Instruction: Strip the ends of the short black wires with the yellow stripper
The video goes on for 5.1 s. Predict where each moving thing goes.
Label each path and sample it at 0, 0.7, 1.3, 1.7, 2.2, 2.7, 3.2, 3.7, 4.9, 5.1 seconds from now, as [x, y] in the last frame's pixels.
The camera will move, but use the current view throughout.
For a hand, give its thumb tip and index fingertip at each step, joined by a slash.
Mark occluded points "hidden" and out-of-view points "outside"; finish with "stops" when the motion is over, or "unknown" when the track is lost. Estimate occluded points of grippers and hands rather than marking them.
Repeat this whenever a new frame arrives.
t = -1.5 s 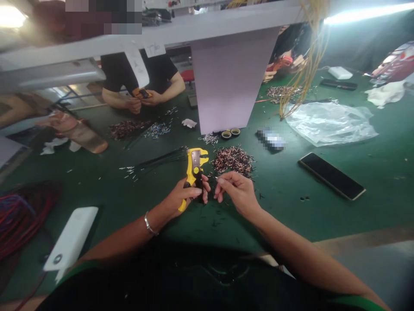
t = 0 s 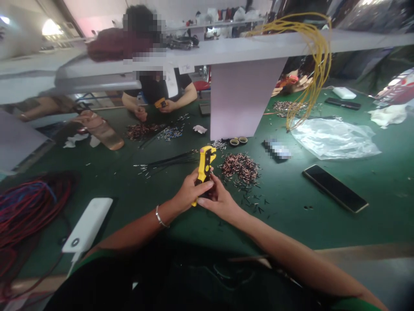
yellow and black wire stripper: [204, 171] [214, 179] [225, 176] [226, 180] [225, 182] [224, 184] [222, 185] [216, 189] [222, 186] [222, 186]
left hand: [213, 184]/[213, 172] [208, 177]/[214, 172] [208, 181]/[204, 179] [208, 181]/[204, 174] [208, 181]/[207, 178] [207, 179]/[204, 179] [208, 181]/[207, 181] [212, 186]/[210, 185] [209, 181]/[207, 182] [210, 184]/[209, 182]
right hand: [198, 202]/[204, 172] [204, 202]/[206, 175] [236, 200]/[216, 178] [239, 207]/[215, 177] [238, 209]/[213, 180] [239, 212]/[212, 183] [240, 213]/[214, 188] [229, 213]/[211, 195] [225, 211]/[216, 196] [225, 210]/[216, 195]

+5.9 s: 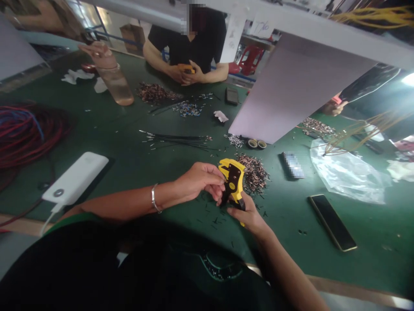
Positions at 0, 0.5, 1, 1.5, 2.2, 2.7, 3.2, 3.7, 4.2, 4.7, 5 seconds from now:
yellow and black wire stripper: [233, 187] [233, 189] [233, 190] [234, 190] [234, 191] [241, 185] [248, 182] [249, 182] [249, 183] [253, 182] [252, 182]
short black wire: [224, 184] [224, 185] [225, 186] [225, 186] [225, 187] [224, 187] [221, 171] hidden hidden hidden hidden
left hand: [225, 184]/[223, 182] [226, 185]/[223, 183] [226, 185]/[223, 183] [226, 186]/[223, 184] [226, 187]/[223, 184] [225, 186]/[223, 183] [221, 168]/[219, 165] [223, 134]/[226, 130] [191, 148]/[195, 149] [193, 144]/[196, 146] [192, 139]/[195, 140]
right hand: [225, 209]/[224, 199] [223, 205]/[224, 199] [223, 205]/[225, 198] [223, 205]/[226, 200] [222, 205]/[226, 204] [228, 201]/[230, 190] [236, 195]/[237, 182] [237, 194]/[239, 182] [236, 194]/[238, 180] [239, 193]/[241, 181] [240, 194]/[242, 181]

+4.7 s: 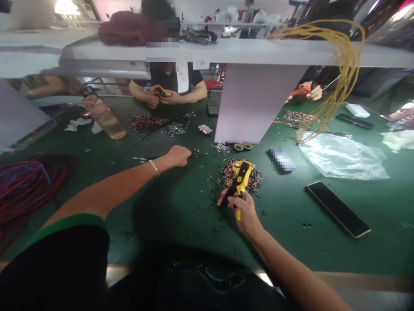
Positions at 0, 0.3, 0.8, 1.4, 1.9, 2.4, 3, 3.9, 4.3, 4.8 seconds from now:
short black wire: hidden [167, 164] [164, 157] [170, 163] [183, 180] [202, 192] [215, 197] [216, 193] [216, 215] [219, 218]
left hand: [184, 161]/[187, 161] [182, 156]/[185, 156] [177, 145]/[181, 145] [182, 144]/[183, 142] [199, 166]/[199, 164] [209, 169]/[209, 166] [216, 173]/[215, 170] [223, 172]/[220, 170] [231, 217]/[234, 183] [225, 213]/[232, 177]

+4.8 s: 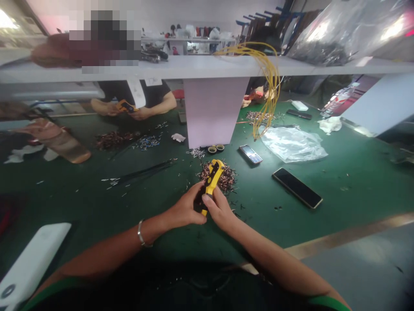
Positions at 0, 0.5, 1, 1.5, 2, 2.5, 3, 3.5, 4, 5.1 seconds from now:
yellow and black wire stripper: [209, 186] [209, 189] [214, 190] [208, 197] [204, 201] [200, 203] [184, 194] [182, 184] [182, 181] [177, 188]
short black wire: [200, 225] [204, 229] [198, 233] [199, 240] [198, 247] [200, 242] [210, 224] [215, 210] [217, 205] [214, 203]
left hand: [205, 218]/[207, 181] [206, 223]/[208, 190] [210, 225]/[206, 191] [211, 232]/[208, 198] [202, 235]/[203, 212] [202, 236]/[203, 215] [184, 227]/[194, 199] [170, 215]/[190, 193] [176, 204]/[188, 189] [175, 202]/[182, 196]
right hand: [204, 196]/[203, 192] [202, 196]/[205, 195] [206, 194]/[208, 198] [202, 200]/[206, 204] [199, 205]/[202, 207] [201, 206]/[203, 209] [213, 190]/[214, 189] [214, 182]/[214, 183] [215, 185]/[214, 185] [210, 191]/[208, 195]

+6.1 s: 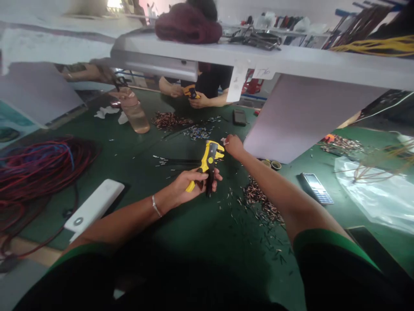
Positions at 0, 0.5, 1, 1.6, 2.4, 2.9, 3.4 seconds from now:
yellow and black wire stripper: [208, 165] [226, 156] [230, 150] [226, 152] [235, 170] [250, 182] [255, 182]
small crumpled white tissue: [227, 153] [221, 180] [231, 171] [232, 193] [261, 185] [266, 188] [268, 188]
left hand: [206, 179]/[216, 173] [228, 162]/[234, 159] [239, 155]/[244, 154] [236, 152]/[242, 150] [245, 186]/[247, 173] [261, 201]/[260, 190] [269, 204]/[268, 196]

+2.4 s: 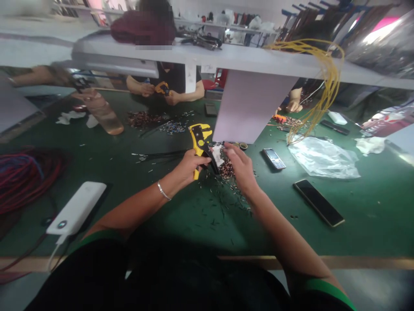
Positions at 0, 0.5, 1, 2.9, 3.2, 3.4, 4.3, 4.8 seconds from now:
yellow and black wire stripper: [201, 149] [214, 158] [216, 155] [184, 156] [186, 154] [190, 156] [197, 167] [199, 170]
small crumpled white tissue: [217, 155] [224, 158] [227, 159] [234, 140] [239, 152] [254, 154] stops
left hand: [210, 160]/[211, 150] [223, 170]/[222, 162] [227, 170]/[226, 163] [192, 166]/[194, 156] [189, 171]/[197, 152] [190, 174]/[200, 154] [193, 185]/[207, 165] [192, 189]/[211, 171]
right hand: [226, 149]/[220, 145] [235, 135]/[215, 137] [230, 135]/[216, 141] [239, 135]/[240, 133] [238, 148]/[237, 147] [231, 170]/[228, 169] [228, 183]/[225, 182] [229, 178]/[229, 179]

